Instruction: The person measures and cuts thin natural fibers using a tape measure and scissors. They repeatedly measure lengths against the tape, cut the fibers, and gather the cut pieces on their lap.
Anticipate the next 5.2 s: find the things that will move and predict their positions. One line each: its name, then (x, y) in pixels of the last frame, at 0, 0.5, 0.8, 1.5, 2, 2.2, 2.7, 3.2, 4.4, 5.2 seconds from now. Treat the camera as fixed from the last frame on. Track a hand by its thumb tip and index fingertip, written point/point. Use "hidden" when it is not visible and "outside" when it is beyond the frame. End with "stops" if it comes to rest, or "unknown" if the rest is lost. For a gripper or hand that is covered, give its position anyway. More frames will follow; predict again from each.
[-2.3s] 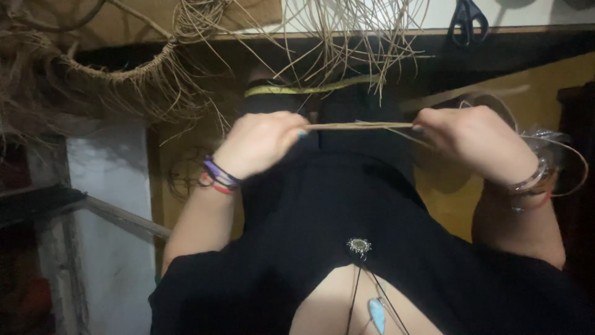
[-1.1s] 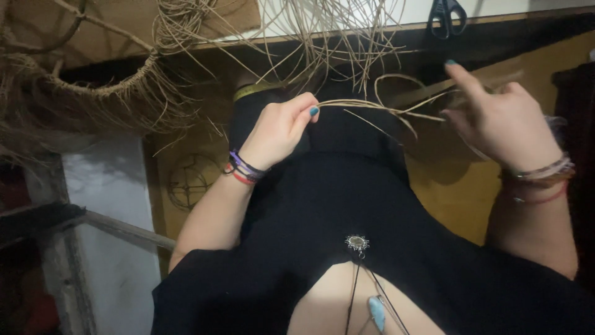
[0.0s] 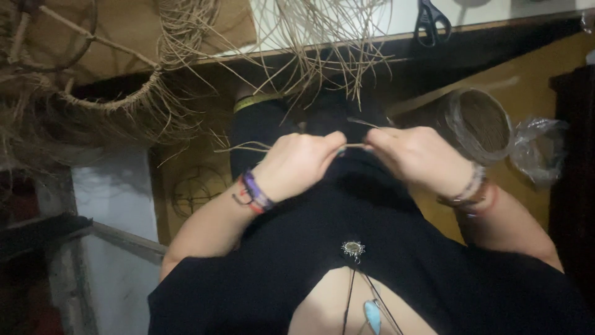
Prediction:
black-handled scissors: (429, 15) (429, 15) (429, 15) (429, 15) (430, 28) (436, 33) (442, 34) (388, 126) (437, 15) outside
small bundle of tan fiber strands: (351, 146) (320, 135) (336, 155) (339, 153) (336, 129) (331, 124) (327, 123) (331, 130) (335, 146) (314, 110)
left hand: (332, 148)/(337, 145) (247, 148)/(248, 144) (352, 162)/(346, 145) (368, 145)/(367, 147) (350, 123)/(349, 142) (342, 119)/(343, 138) (336, 119)/(340, 137) (344, 124)/(350, 132) (348, 146)/(357, 164) (320, 96)/(338, 90)
right hand: (373, 149)/(368, 143) (406, 139)/(411, 138) (356, 154)/(361, 152) (380, 134)/(376, 129) (436, 52)/(450, 30) (454, 41)/(454, 47) (449, 46)/(460, 38) (390, 167)/(374, 147) (439, 37)/(455, 17) (342, 114)/(335, 111)

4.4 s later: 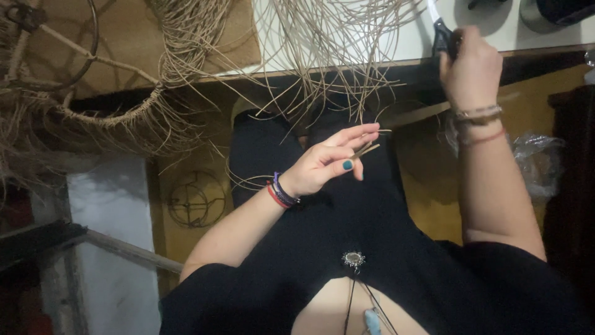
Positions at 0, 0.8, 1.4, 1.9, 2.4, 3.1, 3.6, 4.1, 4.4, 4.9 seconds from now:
black-handled scissors: (442, 33) (428, 17) stops
small bundle of tan fiber strands: (339, 162) (318, 124) (324, 125) (299, 124) (312, 164) (340, 156) (336, 137) (340, 151) (346, 136) (328, 148)
left hand: (352, 163)/(360, 181) (325, 111)/(343, 105) (330, 111)/(345, 114) (221, 89)/(212, 78) (344, 163)/(341, 133) (319, 163)/(325, 115) (259, 147)/(260, 150) (335, 165)/(334, 122) (302, 148)/(302, 147) (286, 150)/(289, 122)
right hand: (443, 54)/(459, 36) (347, 130)/(339, 126) (333, 131)/(327, 127) (375, 144)/(375, 156) (353, 159)/(359, 160) (371, 155)/(371, 150) (426, 135)/(432, 132) (363, 153)/(367, 150) (404, 139)/(411, 136) (395, 143)/(400, 144)

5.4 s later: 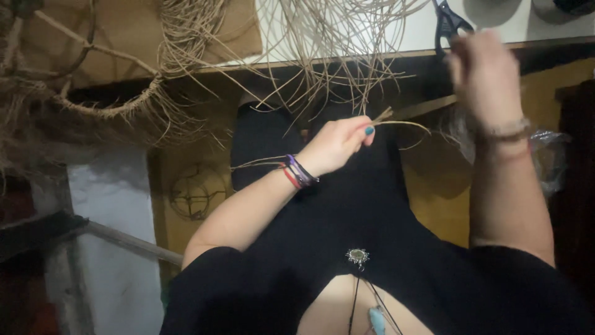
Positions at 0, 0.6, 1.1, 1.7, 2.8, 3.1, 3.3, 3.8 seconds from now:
black-handled scissors: (447, 18) (459, 54) (383, 140) (381, 143) (449, 19) stops
small bundle of tan fiber strands: (353, 132) (334, 127) (334, 130) (335, 151) (324, 141) (335, 148) (354, 152) (358, 126)
left hand: (365, 128)/(366, 145) (346, 120)/(352, 136) (345, 129)/(351, 130) (352, 152)/(354, 171) (330, 143)/(335, 164) (346, 149)/(347, 169) (367, 153)/(362, 169) (367, 130)/(363, 141)
right hand: (449, 62)/(449, 49) (453, 80)/(460, 63) (375, 173)/(367, 148) (376, 173)/(373, 163) (395, 124)/(384, 99) (427, 113)/(414, 97) (472, 103)/(466, 92) (594, 158)/(588, 158)

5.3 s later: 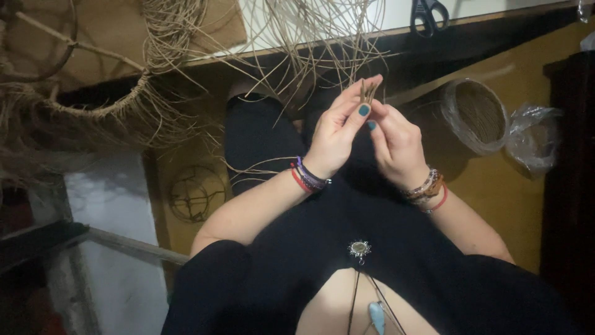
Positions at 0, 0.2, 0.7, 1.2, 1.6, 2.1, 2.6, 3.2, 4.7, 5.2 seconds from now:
small bundle of tan fiber strands: (355, 116) (354, 113) (356, 114) (324, 104) (344, 127) (377, 140) (361, 146) (341, 134) (338, 138) (338, 150)
left hand: (367, 105)/(385, 107) (367, 104)/(383, 107) (366, 104)/(383, 104) (259, 69)/(265, 62) (251, 84)/(183, 64) (359, 143)/(359, 136) (362, 156)/(364, 111) (264, 153)/(262, 153) (261, 145)/(258, 154) (342, 152)/(347, 144)
right hand: (371, 121)/(364, 120) (368, 117)/(356, 113) (368, 116)/(353, 109) (391, 136)/(387, 147) (411, 144)/(412, 149) (433, 139)/(426, 146) (397, 148)/(401, 146) (430, 136)/(437, 142) (419, 132)/(423, 139) (367, 146)/(357, 146)

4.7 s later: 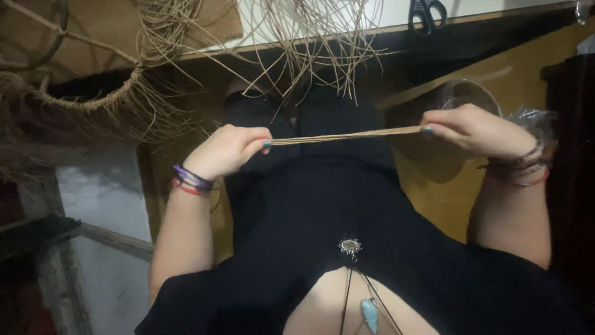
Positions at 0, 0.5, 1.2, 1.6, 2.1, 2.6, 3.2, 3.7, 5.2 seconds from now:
black-handled scissors: (425, 11) (425, 11) (425, 11) (425, 11) (431, 13) (392, 141) (368, 131) (442, 22) outside
small bundle of tan fiber strands: (344, 136) (344, 148) (342, 145) (334, 122) (326, 118) (326, 117) (327, 132) (329, 127) (311, 104)
left hand: (266, 141)/(263, 151) (349, 150)/(354, 142) (365, 147)/(367, 136) (348, 114)/(353, 132) (341, 109)/(350, 122) (340, 109)/(350, 120) (346, 124)/(348, 145) (344, 119)/(367, 101) (311, 82)/(329, 91)
right hand: (425, 131)/(429, 138) (373, 144)/(363, 145) (370, 140)/(364, 140) (417, 35)/(412, 36) (438, 21)/(452, 24) (395, 172)/(383, 153) (370, 159)/(363, 152) (433, 49)/(457, 23) (327, 111)/(330, 121)

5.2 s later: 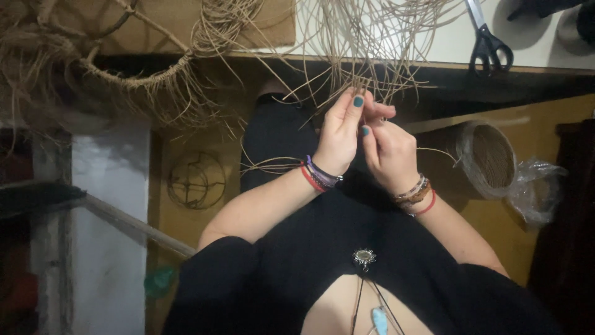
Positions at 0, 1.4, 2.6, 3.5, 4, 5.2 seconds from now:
black-handled scissors: (485, 39) (485, 39) (485, 39) (485, 39) (485, 39) (520, 98)
small bundle of tan fiber strands: (351, 116) (334, 152) (367, 151) (373, 149) (373, 164) (364, 135)
left hand: (357, 96)/(372, 107) (391, 178)/(394, 140) (311, 150)/(302, 149) (321, 151)/(317, 150) (381, 176)/(394, 121) (376, 134)/(374, 150)
right hand: (365, 126)/(364, 136) (383, 173)/(398, 176) (436, 162)/(446, 166) (443, 162)/(448, 166) (402, 167)/(412, 168) (499, 127)/(513, 101)

